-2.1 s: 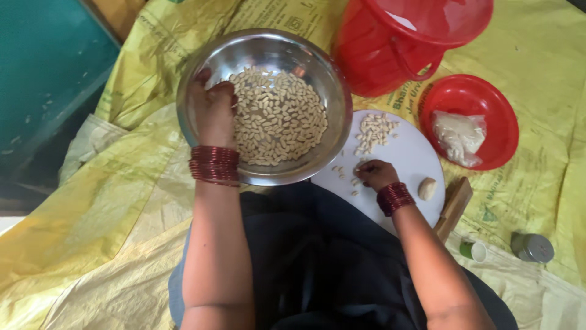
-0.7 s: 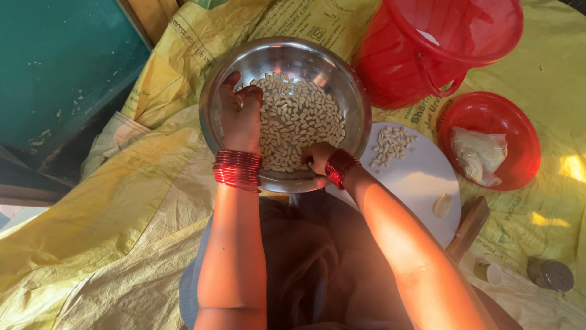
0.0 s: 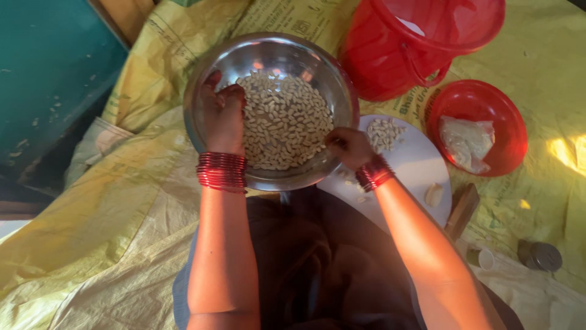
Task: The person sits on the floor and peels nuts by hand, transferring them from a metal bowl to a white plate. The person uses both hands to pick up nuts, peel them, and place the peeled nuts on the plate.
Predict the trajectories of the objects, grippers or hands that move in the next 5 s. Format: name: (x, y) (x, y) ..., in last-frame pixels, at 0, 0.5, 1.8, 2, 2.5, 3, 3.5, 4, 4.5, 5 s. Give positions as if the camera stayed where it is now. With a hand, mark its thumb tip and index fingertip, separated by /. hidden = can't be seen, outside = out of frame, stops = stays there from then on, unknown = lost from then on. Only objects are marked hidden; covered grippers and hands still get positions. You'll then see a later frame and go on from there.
right hand: (335, 146)/(329, 142) (347, 185)/(344, 179) (304, 158)/(300, 154) (315, 161)/(301, 160) (319, 161)/(305, 159) (324, 155)/(308, 156) (340, 146)/(333, 142) (366, 204)/(354, 196) (370, 199)/(369, 194) (331, 152)/(327, 148)

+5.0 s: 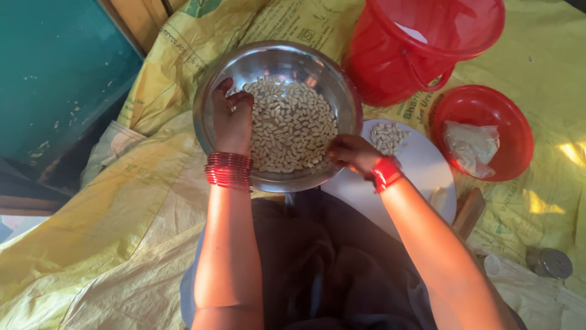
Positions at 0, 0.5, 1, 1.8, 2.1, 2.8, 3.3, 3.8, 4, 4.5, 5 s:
small pile of pale nuts: (388, 138) (388, 138) (388, 138) (388, 138) (388, 138) (388, 138) (388, 138) (380, 147) (374, 147) (373, 157) (369, 175)
left hand: (248, 97)/(231, 79) (246, 96)/(229, 79) (245, 95)/(230, 78) (246, 96)/(229, 79) (245, 95)/(229, 79) (245, 97)/(232, 80) (249, 97)/(235, 80) (276, 105)/(259, 86) (282, 110)/(267, 91) stops
right hand: (334, 155)/(330, 151) (301, 169)/(291, 170) (304, 169)/(294, 170) (306, 164)/(295, 166) (307, 158)/(302, 155) (327, 152)/(319, 153) (408, 132)/(406, 128) (396, 137)/(411, 129) (375, 136)/(392, 120) (369, 157)/(371, 146) (364, 143)/(373, 131)

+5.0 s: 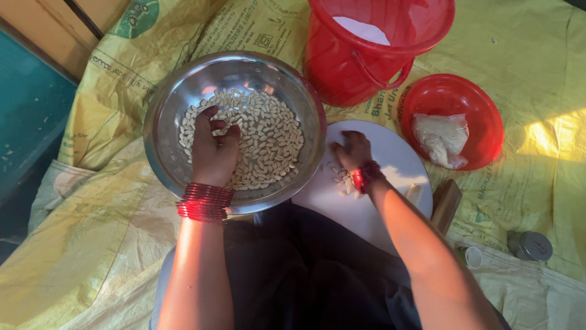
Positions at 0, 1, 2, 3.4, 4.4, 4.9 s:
white round plate: (362, 185) (378, 186) (381, 187) (383, 196) stops
small pile of pale nuts: (344, 177) (370, 178) (369, 202) stops
left hand: (236, 129)/(217, 109) (359, 232)/(352, 208) (357, 264)/(350, 256) (342, 234)/(340, 232) (348, 254)/(346, 248) (340, 230)/(334, 226)
right hand: (335, 145)/(343, 131) (378, 172)/(396, 158) (365, 177)/(361, 170) (386, 182)/(387, 181) (386, 182)/(386, 182) (393, 174)/(392, 169)

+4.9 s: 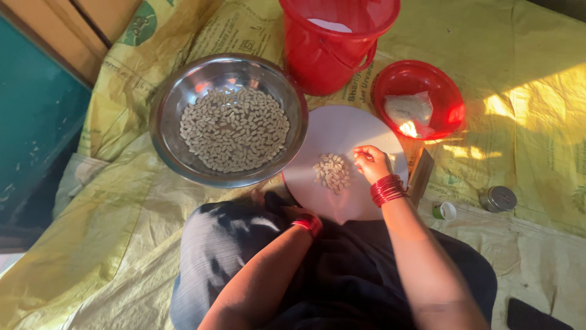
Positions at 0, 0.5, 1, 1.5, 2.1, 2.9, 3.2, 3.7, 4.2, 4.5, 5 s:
small pile of pale nuts: (332, 171) (332, 171) (328, 177) (327, 179) (325, 183) stops
left hand: (319, 216)/(313, 214) (276, 194)/(268, 192) (309, 180)/(307, 163) (324, 194)/(321, 169) (322, 171)/(325, 172) (306, 120)/(309, 120) (237, 149)/(240, 148) (216, 184)/(220, 179) (221, 183)/(228, 177) (229, 183)/(233, 180) (229, 173)/(226, 175)
right hand: (355, 155)/(354, 151) (351, 187)/(351, 183) (340, 197)/(344, 168) (330, 191)/(333, 174) (340, 176)/(335, 170) (347, 184)/(345, 172) (347, 183)/(346, 172) (345, 184)/(344, 174) stops

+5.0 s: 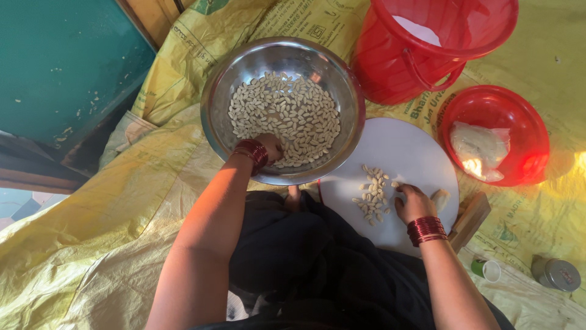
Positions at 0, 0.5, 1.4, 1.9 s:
left hand: (281, 156)/(277, 157) (278, 162)/(285, 161) (273, 160)/(273, 156) (263, 153)/(260, 150)

